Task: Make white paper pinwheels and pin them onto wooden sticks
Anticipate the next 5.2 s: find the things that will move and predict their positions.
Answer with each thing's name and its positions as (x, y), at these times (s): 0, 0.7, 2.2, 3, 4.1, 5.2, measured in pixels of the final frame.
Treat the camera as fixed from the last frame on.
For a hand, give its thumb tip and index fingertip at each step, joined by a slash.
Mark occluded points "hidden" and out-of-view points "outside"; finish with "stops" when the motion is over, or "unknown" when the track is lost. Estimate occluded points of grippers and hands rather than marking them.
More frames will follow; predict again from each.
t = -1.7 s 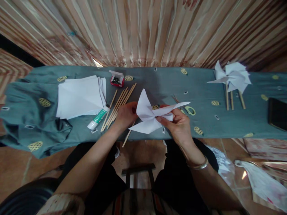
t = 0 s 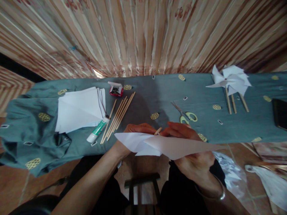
white paper pinwheel: (155, 145) (153, 124) (151, 119) (149, 119) (146, 140) hidden
wooden stick: (157, 133) hidden hidden hidden (146, 127) (147, 127)
left hand: (153, 137)/(156, 135) (151, 129)/(152, 132) (149, 126)/(151, 126) (148, 125)/(150, 124) (149, 129)/(149, 123) (149, 132)/(148, 127)
right hand: (166, 141)/(168, 125) (157, 125)/(159, 121) (154, 121)/(156, 117) (151, 120)/(155, 118) (158, 136)/(155, 130) unknown

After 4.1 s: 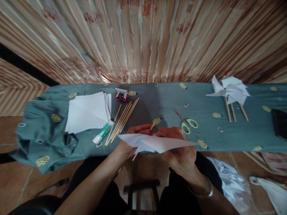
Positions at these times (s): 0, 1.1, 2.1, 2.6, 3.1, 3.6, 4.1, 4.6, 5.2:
white paper pinwheel: (150, 143) hidden (155, 154) (157, 153) (156, 135) (154, 128) (153, 129) (153, 129) (151, 130)
wooden stick: (149, 131) (151, 131) (160, 141) (162, 142) hidden hidden hidden hidden hidden
left hand: (153, 133)/(153, 127) (153, 136)/(151, 131) (158, 149)/(161, 143) (159, 151)/(162, 145) (155, 139)/(155, 141) (157, 135)/(153, 132) (156, 131)/(153, 129) (154, 132)/(152, 131) (155, 133)/(153, 132)

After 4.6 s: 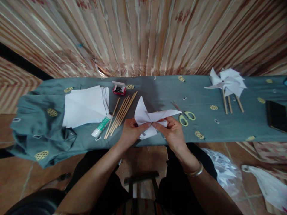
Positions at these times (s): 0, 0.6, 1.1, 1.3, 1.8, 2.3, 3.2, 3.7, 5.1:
wooden stick: hidden hidden hidden hidden hidden hidden (138, 138) (128, 157) hidden
left hand: (152, 123)/(150, 123) (153, 125)/(151, 125) (153, 125)/(150, 126) (154, 126)/(151, 124) (154, 124)/(150, 123) (153, 124)/(150, 123) (142, 119)/(146, 124) (148, 134)/(146, 144) (145, 139)/(142, 148)
right hand: (153, 123)/(155, 119) (150, 125)/(151, 124) (150, 124)/(153, 125) (150, 123)/(153, 125) (149, 122)/(152, 127) (148, 122)/(152, 127) (155, 119)/(159, 126) (155, 119)/(158, 125) (153, 121)/(155, 130)

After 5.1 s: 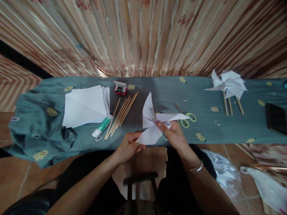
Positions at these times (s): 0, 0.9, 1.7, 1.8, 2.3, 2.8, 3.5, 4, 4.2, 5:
white paper pinwheel: (156, 122) (155, 126) (154, 115) (156, 114) (157, 121) (156, 121) (157, 114) (156, 113) (154, 111) (154, 111)
wooden stick: hidden (122, 164) (148, 134) (149, 132) (133, 158) (134, 163) (133, 157) (146, 129) (144, 129) (142, 127)
left hand: (147, 140)/(144, 149) (147, 144)/(143, 153) (154, 129)/(156, 135) (155, 128)/(156, 133) (151, 138)/(147, 149) (151, 137)/(149, 149) (151, 129)/(151, 137) (151, 127)/(153, 130) (150, 126)/(152, 130) (147, 126)/(151, 124)
right hand: (155, 123)/(156, 131) (156, 127)/(158, 135) (155, 114)/(156, 121) (156, 113)/(157, 118) (157, 122)/(160, 130) (156, 121)/(159, 130) (157, 114)/(155, 113) (159, 116)/(156, 118) (161, 117)/(156, 115) (161, 118)/(156, 116)

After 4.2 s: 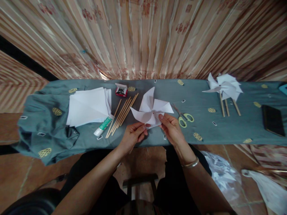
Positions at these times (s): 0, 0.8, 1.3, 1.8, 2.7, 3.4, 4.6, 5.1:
white paper pinwheel: (152, 111) (152, 111) (146, 99) (147, 98) (154, 103) (156, 104) (158, 107) (154, 105)
left hand: (149, 125)/(150, 129) (146, 125)/(150, 123) (144, 115)/(146, 112) (145, 116)/(145, 112) (150, 123)/(149, 119) (148, 124)/(149, 121) (149, 127)/(150, 126) (148, 124)/(149, 122)
right hand: (159, 116)/(154, 115) (159, 117)/(155, 115) (148, 128)/(145, 123) (141, 130)/(139, 130) (160, 117)/(160, 108) (161, 116)/(161, 108) (183, 111)/(185, 102) (170, 116)/(172, 110)

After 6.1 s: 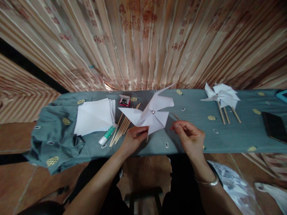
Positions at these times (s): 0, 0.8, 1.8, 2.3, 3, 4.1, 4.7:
white paper pinwheel: (153, 112) (160, 118) (151, 109) (150, 108) (156, 112) (153, 110) (153, 111)
wooden stick: (148, 134) (149, 144) (149, 138) (148, 133) (150, 141) stops
left hand: (149, 133)/(153, 131) (152, 138)/(155, 139) (150, 134)/(149, 130) (150, 132)/(150, 127) (154, 136)/(156, 134) (152, 135)/(152, 134) (150, 135)/(151, 132)
right hand: (173, 125)/(172, 126) (176, 122)/(179, 114) (162, 131)/(161, 130) (154, 137)/(152, 136) (167, 126)/(167, 123) (179, 121)/(176, 120) (170, 128)/(170, 129)

